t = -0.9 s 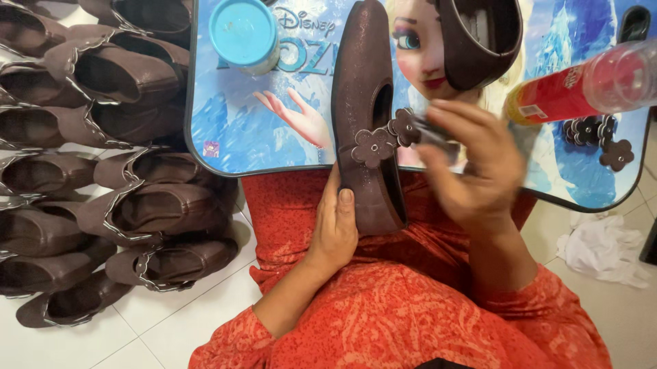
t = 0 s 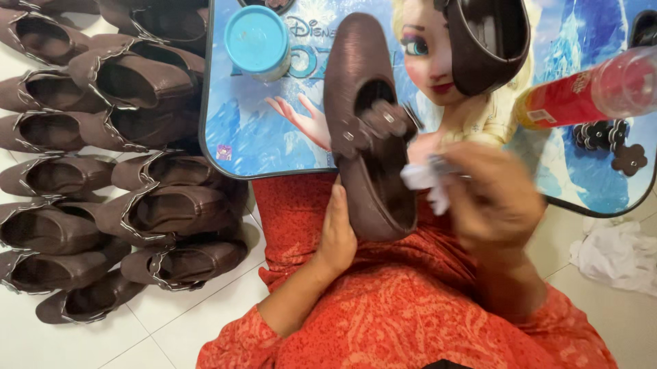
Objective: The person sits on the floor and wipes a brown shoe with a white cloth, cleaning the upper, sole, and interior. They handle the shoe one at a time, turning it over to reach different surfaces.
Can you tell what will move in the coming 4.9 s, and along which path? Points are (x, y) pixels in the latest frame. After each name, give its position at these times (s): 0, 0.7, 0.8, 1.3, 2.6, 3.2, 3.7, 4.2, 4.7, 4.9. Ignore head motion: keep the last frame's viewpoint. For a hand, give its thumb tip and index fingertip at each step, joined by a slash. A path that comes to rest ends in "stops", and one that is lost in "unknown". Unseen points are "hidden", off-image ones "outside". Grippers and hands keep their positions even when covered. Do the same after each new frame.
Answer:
brown shoe with flower strap: (368, 128) (391, 106) (393, 106) (374, 118) (435, 131) (435, 133) (416, 115) (385, 121) (362, 131) (363, 133)
small white wiping cloth: (428, 180) (437, 203) (438, 206) (453, 167) (441, 211) (430, 225) (466, 220) (404, 209) (386, 158) (370, 188)
left hand: (336, 187)/(355, 160) (347, 157)/(398, 135) (350, 158)/(399, 134) (344, 174)/(393, 172) (407, 179)/(393, 133) (410, 176)/(399, 130) (372, 176)/(392, 159) (323, 184)/(366, 167) (295, 181)/(359, 178) (293, 180)/(354, 177)
right hand: (448, 171)/(455, 150) (420, 211)/(419, 214) (416, 217)/(419, 217) (456, 149)/(462, 138) (444, 204)/(446, 200) (428, 224)/(429, 224) (482, 212)/(496, 195) (403, 218)/(411, 202) (386, 164)/(387, 155) (382, 193)/(376, 181)

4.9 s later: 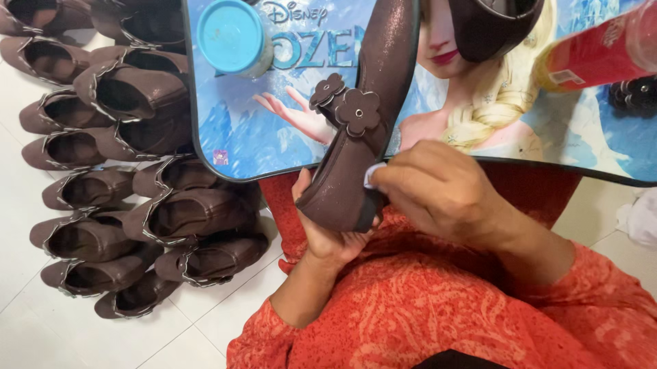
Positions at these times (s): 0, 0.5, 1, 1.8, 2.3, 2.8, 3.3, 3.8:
brown shoe with flower strap: (362, 115) (371, 106) (372, 138) (341, 175) outside outside outside outside
brown shoe with flower strap: (496, 23) (496, 23) (496, 23) (496, 23) (496, 23) (496, 23) outside (440, 89)
small white wiping cloth: (374, 176) (367, 171) (459, 101) (479, 108) (463, 108) (449, 111) (435, 170) (420, 233)
left hand: (297, 172)/(360, 163) (297, 167)/(355, 157) (315, 213)/(344, 177) (319, 246)/(315, 183) (334, 52)/(321, 14) (340, 0)/outside (390, 134)/(392, 125) (381, 171)/(382, 146)
right hand: (387, 180)/(378, 169) (378, 174)/(379, 165) (447, 92)/(453, 83) (483, 92)/(490, 80) (451, 100)/(455, 88) (433, 105)/(440, 91) (461, 66)/(463, 47) (418, 223)/(416, 205)

